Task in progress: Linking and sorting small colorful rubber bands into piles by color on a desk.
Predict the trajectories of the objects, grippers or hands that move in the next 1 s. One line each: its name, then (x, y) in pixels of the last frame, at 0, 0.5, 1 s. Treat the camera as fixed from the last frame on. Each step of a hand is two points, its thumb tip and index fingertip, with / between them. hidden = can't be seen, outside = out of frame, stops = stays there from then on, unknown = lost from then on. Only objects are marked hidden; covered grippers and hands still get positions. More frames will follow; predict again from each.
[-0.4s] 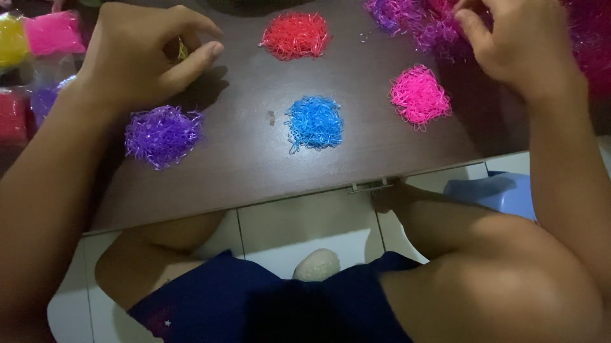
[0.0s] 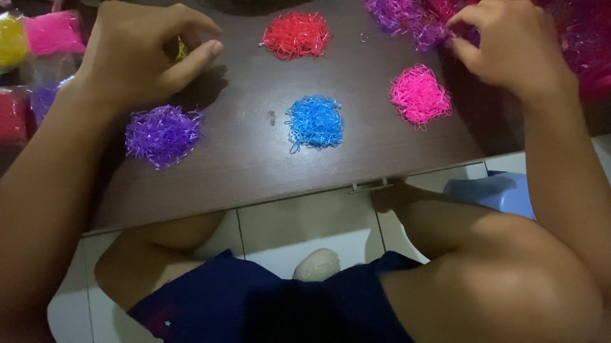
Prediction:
right hand: (456, 43)/(460, 19) (491, 29)/(487, 18) (478, 46)/(474, 27)

